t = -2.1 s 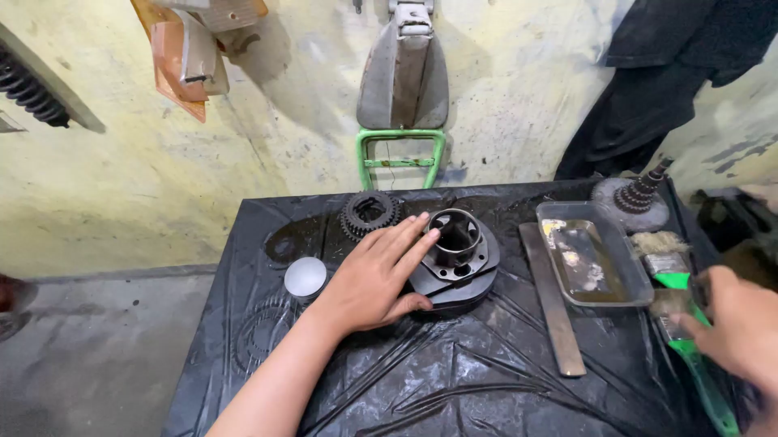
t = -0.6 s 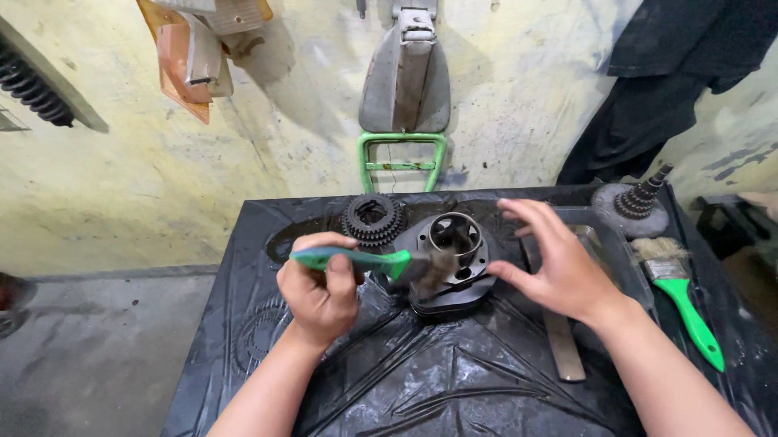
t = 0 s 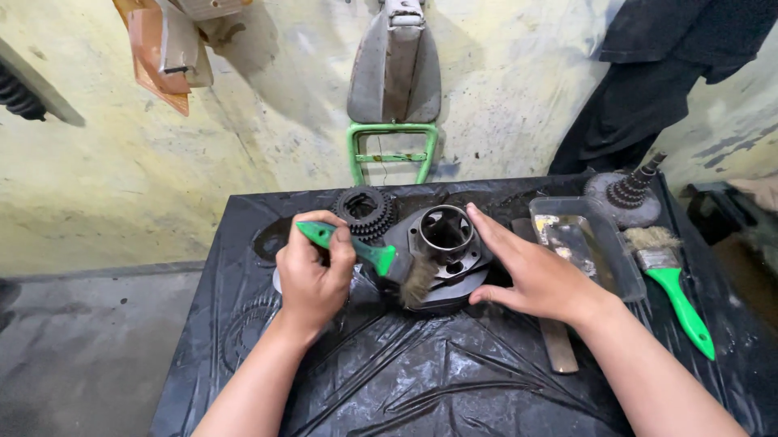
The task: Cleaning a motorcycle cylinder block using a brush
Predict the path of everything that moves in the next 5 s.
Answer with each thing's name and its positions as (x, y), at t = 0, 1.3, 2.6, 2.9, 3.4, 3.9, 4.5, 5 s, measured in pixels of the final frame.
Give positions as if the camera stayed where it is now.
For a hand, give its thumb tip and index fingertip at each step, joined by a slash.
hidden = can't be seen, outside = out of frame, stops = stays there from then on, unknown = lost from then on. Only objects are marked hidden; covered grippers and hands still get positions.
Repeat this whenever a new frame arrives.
green paintbrush with dark grip: (371, 256) (352, 237) (377, 272) (359, 246) (359, 250) (365, 259) (399, 288) (458, 292)
left hand: (340, 233)/(338, 226) (361, 231)/(355, 229) (387, 271)/(381, 266) (362, 242)/(357, 240) (362, 243)/(358, 242) (373, 254)/(368, 249) (420, 299)/(404, 278) (448, 318)/(434, 279)
right hand: (469, 303)/(468, 209) (473, 299)/(464, 220) (471, 301)/(462, 221) (471, 302)/(461, 223) (473, 300)/(464, 222) (473, 302)/(463, 223) (470, 316)/(464, 219) (460, 324)/(454, 293)

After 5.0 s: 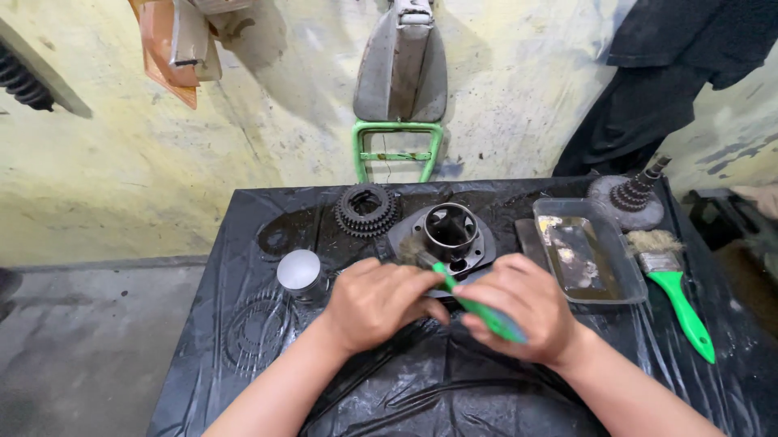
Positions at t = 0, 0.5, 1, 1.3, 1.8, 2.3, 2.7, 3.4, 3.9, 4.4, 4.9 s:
green paintbrush with dark grip: (459, 291) (525, 257) (559, 229) (555, 229) (550, 221) (532, 238) (533, 242) (542, 245) (540, 230) (541, 217) (531, 213)
motorcycle cylinder block: (442, 251) (442, 251) (442, 251) (440, 258) (444, 264) (423, 256) (420, 259) (428, 256) stops
left hand: (453, 313)/(440, 275) (416, 313)/(407, 244) (414, 303)/(408, 228) (420, 308)/(399, 231) (427, 253)/(427, 240) (416, 254)/(413, 240) (408, 315)/(382, 197) (414, 318)/(382, 197) (415, 307)/(376, 197) (423, 312)/(373, 198) (424, 311)/(387, 199)
right hand: (464, 320)/(459, 289) (552, 243)/(539, 244) (595, 209)/(570, 219) (590, 206)/(563, 218) (581, 205)/(553, 215) (553, 216)/(532, 228) (558, 215)/(538, 231) (563, 214)/(545, 229) (566, 204)/(543, 217) (572, 202)/(544, 210) (548, 211)/(534, 206)

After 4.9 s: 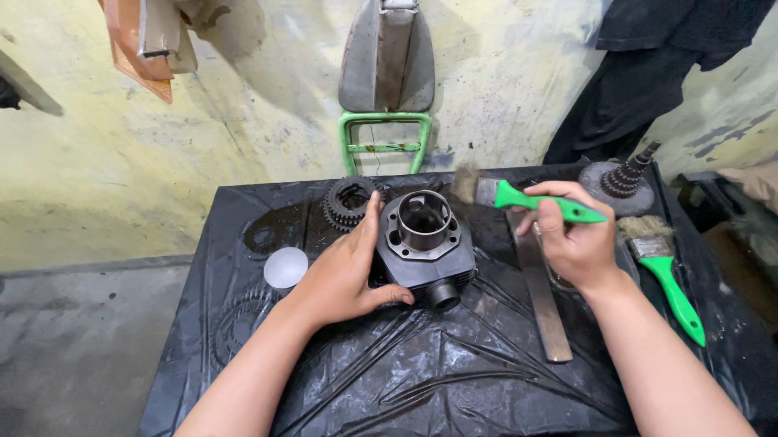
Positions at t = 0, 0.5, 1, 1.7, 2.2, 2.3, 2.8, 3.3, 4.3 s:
green paintbrush with dark grip: (523, 200) (517, 197) (534, 228) (535, 231) (583, 184) (587, 171) (605, 178) (608, 186) (527, 205)
right hand: (540, 198)/(525, 193) (540, 202)/(518, 195) (565, 202)/(536, 219) (562, 200)/(544, 222) (599, 161)/(587, 175) (602, 149)/(594, 164) (605, 155)/(623, 175) (608, 167)/(617, 181) (546, 184)/(530, 198)

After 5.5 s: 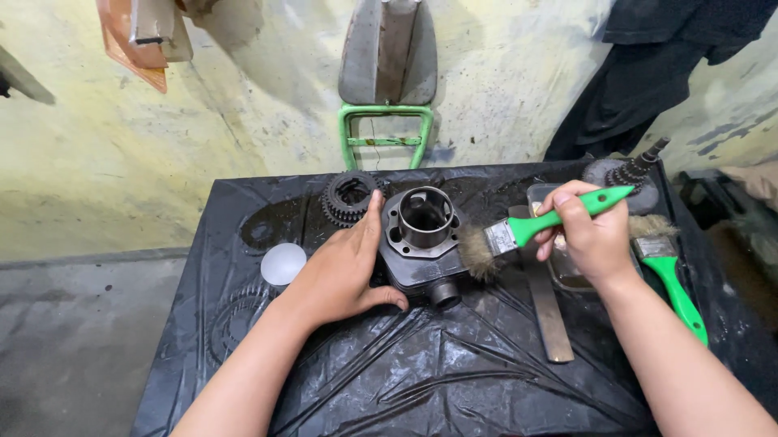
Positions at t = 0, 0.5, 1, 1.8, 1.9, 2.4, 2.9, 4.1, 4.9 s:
green paintbrush with dark grip: (541, 222) (506, 243) (523, 217) (513, 246) (489, 259) (460, 264) (477, 262) (536, 231) (522, 251)
left hand: (412, 314)/(377, 191) (413, 313)/(380, 192) (408, 310)/(381, 200) (409, 314)/(381, 191) (406, 310)/(380, 189) (388, 291)/(367, 185) (387, 283)/(366, 184) stops
right hand: (557, 195)/(541, 214) (521, 223)/(507, 235) (534, 203)/(521, 212) (535, 243)/(512, 244) (499, 252)/(489, 258) (467, 264)/(460, 259) (488, 255)/(479, 259) (550, 203)/(540, 219) (542, 254)/(538, 246)

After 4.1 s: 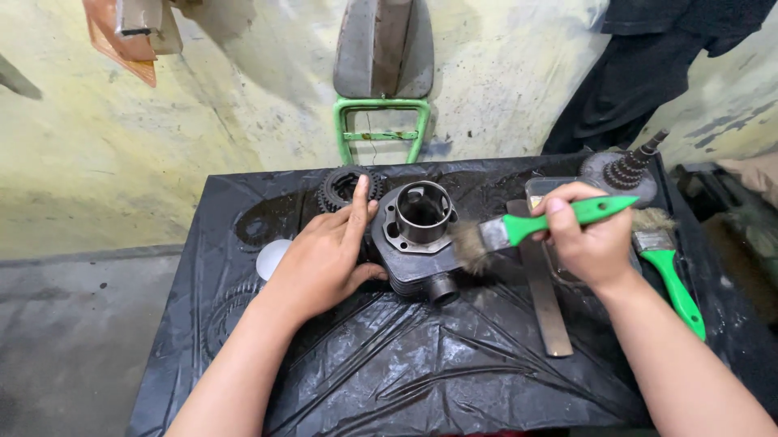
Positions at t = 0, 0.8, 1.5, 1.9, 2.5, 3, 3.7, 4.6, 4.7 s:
green paintbrush with dark grip: (535, 225) (522, 246) (511, 246) (505, 246) (462, 267) (473, 271) (473, 271) (523, 205) (513, 220)
right hand: (550, 197)/(539, 213) (541, 248)/(538, 240) (532, 259)/(524, 256) (518, 246)/(502, 240) (469, 276)/(460, 263) (477, 280)/(474, 267) (475, 284)/(472, 267) (524, 220)/(526, 203) (512, 237)/(510, 215)

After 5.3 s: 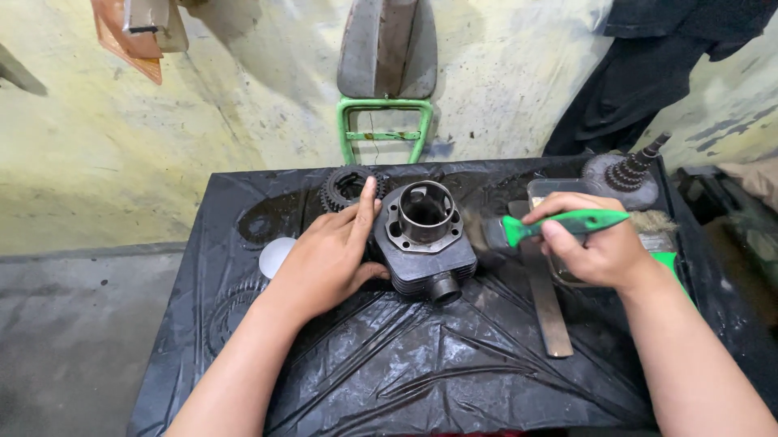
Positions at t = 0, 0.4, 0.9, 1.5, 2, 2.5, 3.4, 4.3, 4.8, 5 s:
green paintbrush with dark grip: (535, 227) (515, 208) (517, 206) (521, 263) (522, 258) (521, 262) (498, 282) (537, 208) (520, 214) (508, 208)
right hand: (542, 225)/(529, 221) (518, 219)/(510, 202) (518, 211)/(509, 200) (517, 260)/(515, 262) (521, 254)/(519, 256) (521, 256)/(518, 260) (504, 276)/(496, 279) (542, 208)/(544, 197) (525, 216)/(522, 207) (510, 217)/(505, 203)

